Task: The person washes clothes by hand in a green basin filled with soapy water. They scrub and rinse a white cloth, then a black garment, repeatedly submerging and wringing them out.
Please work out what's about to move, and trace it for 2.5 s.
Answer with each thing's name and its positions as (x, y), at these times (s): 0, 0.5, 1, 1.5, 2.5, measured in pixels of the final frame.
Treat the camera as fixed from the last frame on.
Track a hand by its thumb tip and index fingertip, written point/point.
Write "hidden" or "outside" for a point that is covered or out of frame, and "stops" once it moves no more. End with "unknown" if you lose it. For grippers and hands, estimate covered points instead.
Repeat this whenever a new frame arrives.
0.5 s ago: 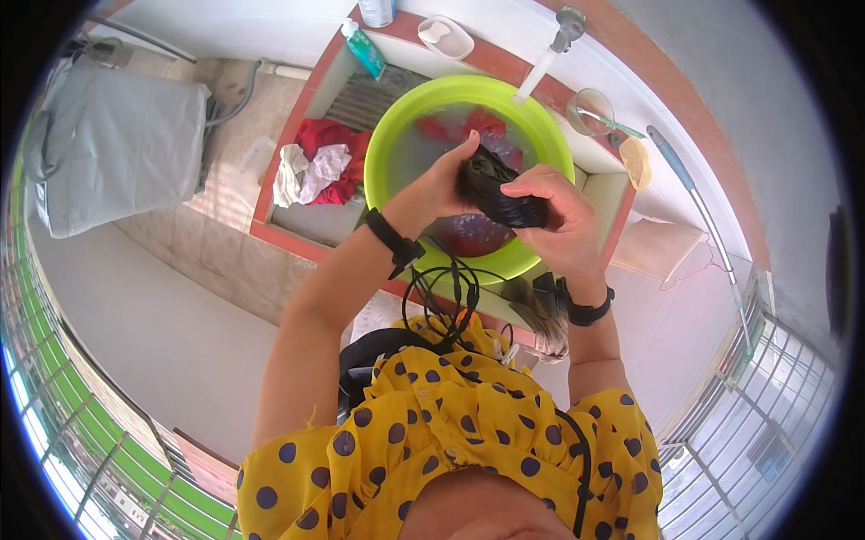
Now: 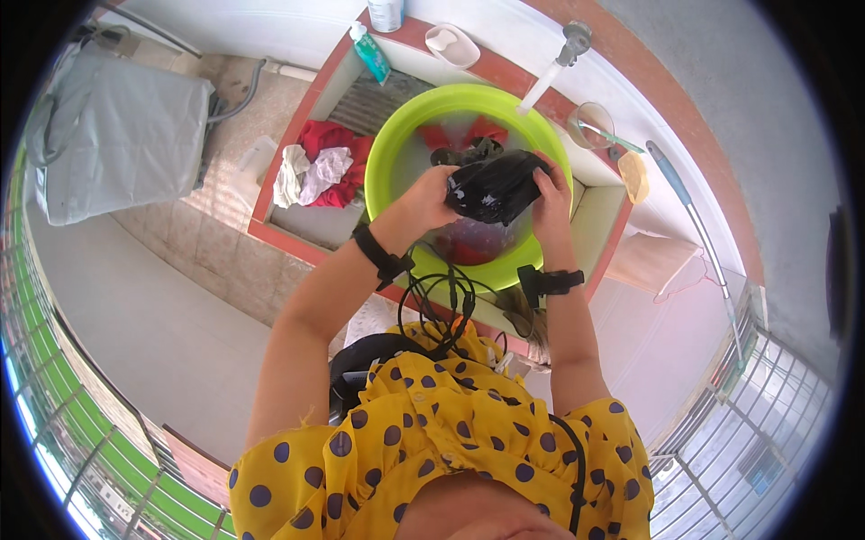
black garment: (495, 186) (492, 186) (495, 187) (483, 168) (500, 179)
left hand: (467, 170)/(489, 170) (512, 202)/(484, 171) (488, 209)/(470, 163) (484, 167)/(489, 165) (508, 211)/(487, 181)
right hand: (541, 172)/(540, 152) (517, 143)/(508, 144) (497, 146)/(495, 154) (530, 137)/(509, 135) (503, 137)/(501, 144)

